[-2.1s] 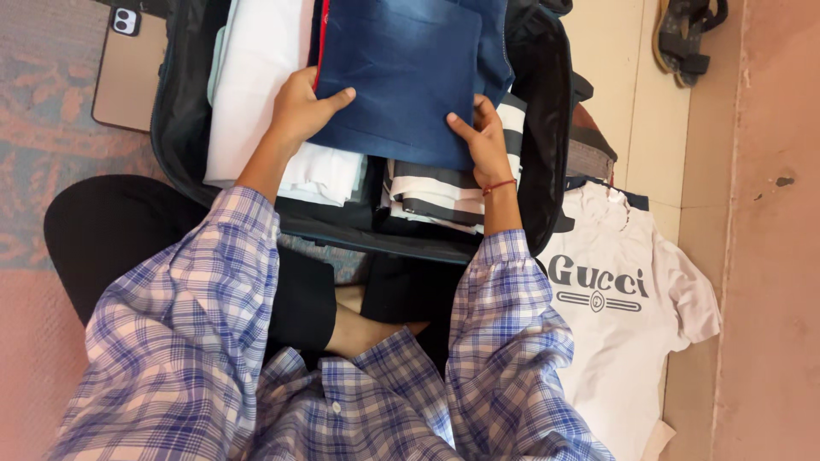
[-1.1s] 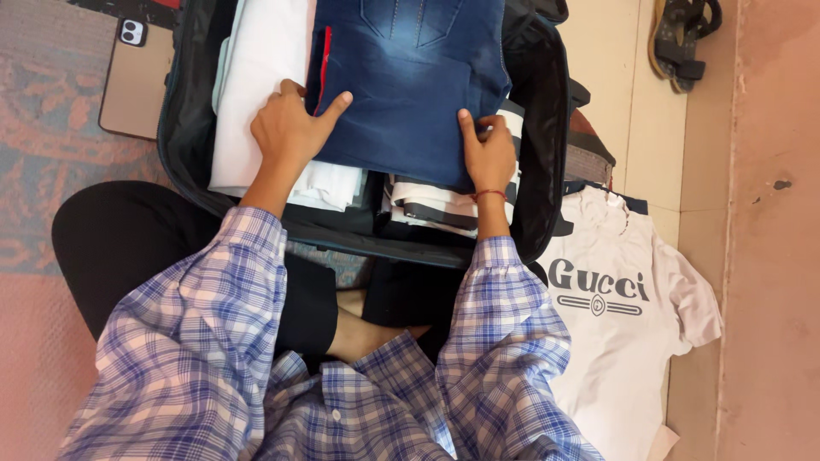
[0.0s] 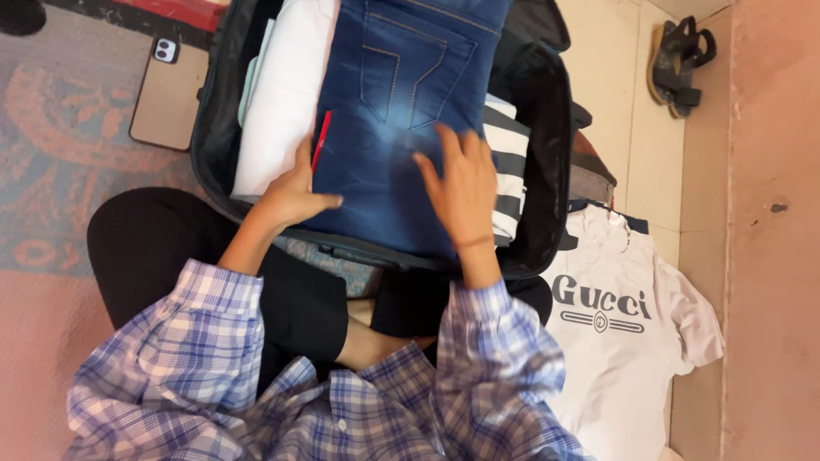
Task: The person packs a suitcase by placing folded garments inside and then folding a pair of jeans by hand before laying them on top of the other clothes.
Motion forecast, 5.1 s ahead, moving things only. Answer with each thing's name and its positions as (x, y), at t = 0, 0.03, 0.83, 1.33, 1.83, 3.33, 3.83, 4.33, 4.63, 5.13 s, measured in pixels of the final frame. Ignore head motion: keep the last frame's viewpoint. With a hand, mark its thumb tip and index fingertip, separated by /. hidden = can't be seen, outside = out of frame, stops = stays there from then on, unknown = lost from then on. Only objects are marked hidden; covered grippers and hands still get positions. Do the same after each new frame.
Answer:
blue jeans with red trim: (404, 128) (404, 127) (402, 129) (400, 132) (398, 136) (396, 137) (400, 147) (406, 178) (401, 227) (399, 222)
left hand: (338, 203)/(303, 134) (341, 196)/(305, 132) (347, 176)/(315, 169) (350, 179)/(316, 192) (343, 188)/(309, 194) (325, 141)/(332, 96) (342, 158)/(307, 128) (361, 263)/(331, 170) (333, 325)/(357, 305) (363, 302)/(345, 249)
right hand: (420, 162)/(441, 132) (412, 154)/(432, 121) (360, 175)/(372, 131) (387, 155)/(406, 145) (390, 150)/(409, 160) (418, 212)/(428, 171) (442, 187)/(465, 213) (485, 290)/(493, 252) (452, 334)/(441, 317) (426, 309)/(440, 287)

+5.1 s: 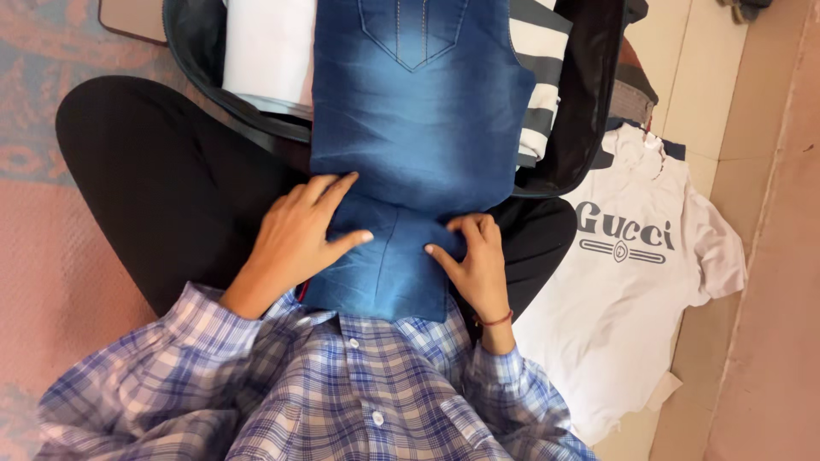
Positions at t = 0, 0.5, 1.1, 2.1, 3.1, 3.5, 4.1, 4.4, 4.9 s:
blue jeans with red trim: (413, 147) (405, 177) (406, 177) (407, 180) (414, 149) (411, 142) (414, 143) (409, 141) (417, 108)
left hand: (366, 237)/(348, 175) (372, 366)/(379, 340) (373, 335)/(360, 302) (329, 294)/(381, 298) (345, 268)/(356, 218) (347, 214)/(338, 184) (321, 232)/(328, 183) (317, 162)/(369, 153) (331, 140)/(344, 117)
right hand: (435, 249)/(453, 226) (484, 328)/(458, 264) (458, 304)/(442, 288) (443, 311)/(467, 261) (479, 250)/(471, 229) (455, 250)/(466, 205) (471, 220)/(479, 192) (463, 222)/(475, 191) (497, 206)/(513, 169)

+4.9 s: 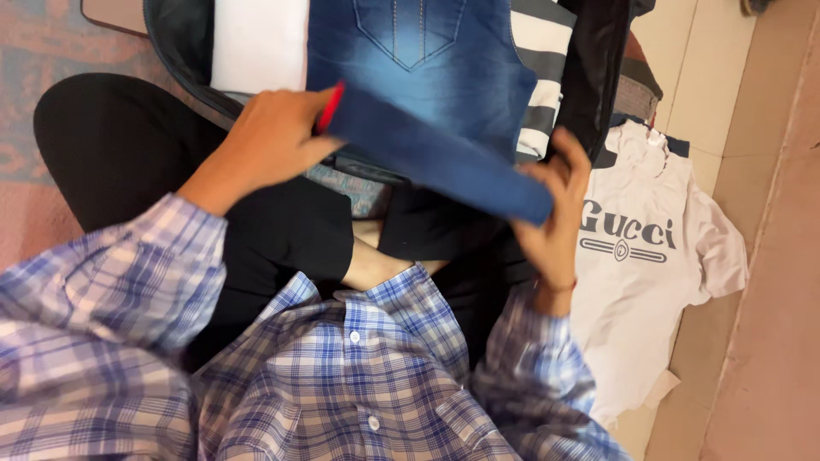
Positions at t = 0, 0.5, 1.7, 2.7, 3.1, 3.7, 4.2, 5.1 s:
blue jeans with red trim: (420, 100) (423, 71) (423, 72) outside outside outside outside outside
left hand: (334, 133)/(347, 110) (365, 94)/(302, 119) (381, 69)/(405, 49) outside outside outside outside (342, 85)/(338, 66)
right hand: (502, 200)/(518, 162) (491, 101)/(501, 73) (489, 158)/(462, 110) outside outside (400, 32)/outside (442, 7)/outside outside

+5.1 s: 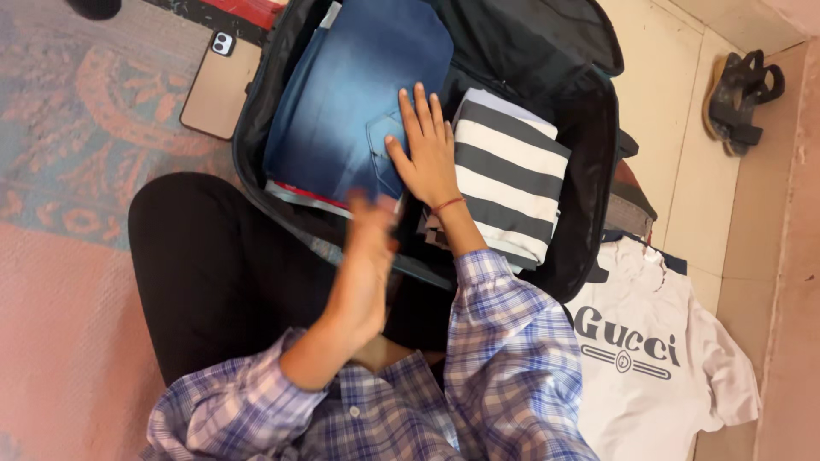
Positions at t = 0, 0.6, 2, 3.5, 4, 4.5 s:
black and white striped shirt: (506, 183) (506, 183) (506, 183) (506, 183) (506, 183) (533, 189)
left hand: (374, 207)/(370, 184) (368, 67)/(336, 41) (366, 64)/(352, 32) (397, 119)/(414, 80) (409, 109)/(410, 73) (500, 223)/(482, 155)
right hand: (391, 134)/(408, 87) (380, 111)/(404, 54) (359, 113)/(375, 49) (328, 215)/(349, 141) (361, 191)/(334, 158) (364, 213)/(352, 150)

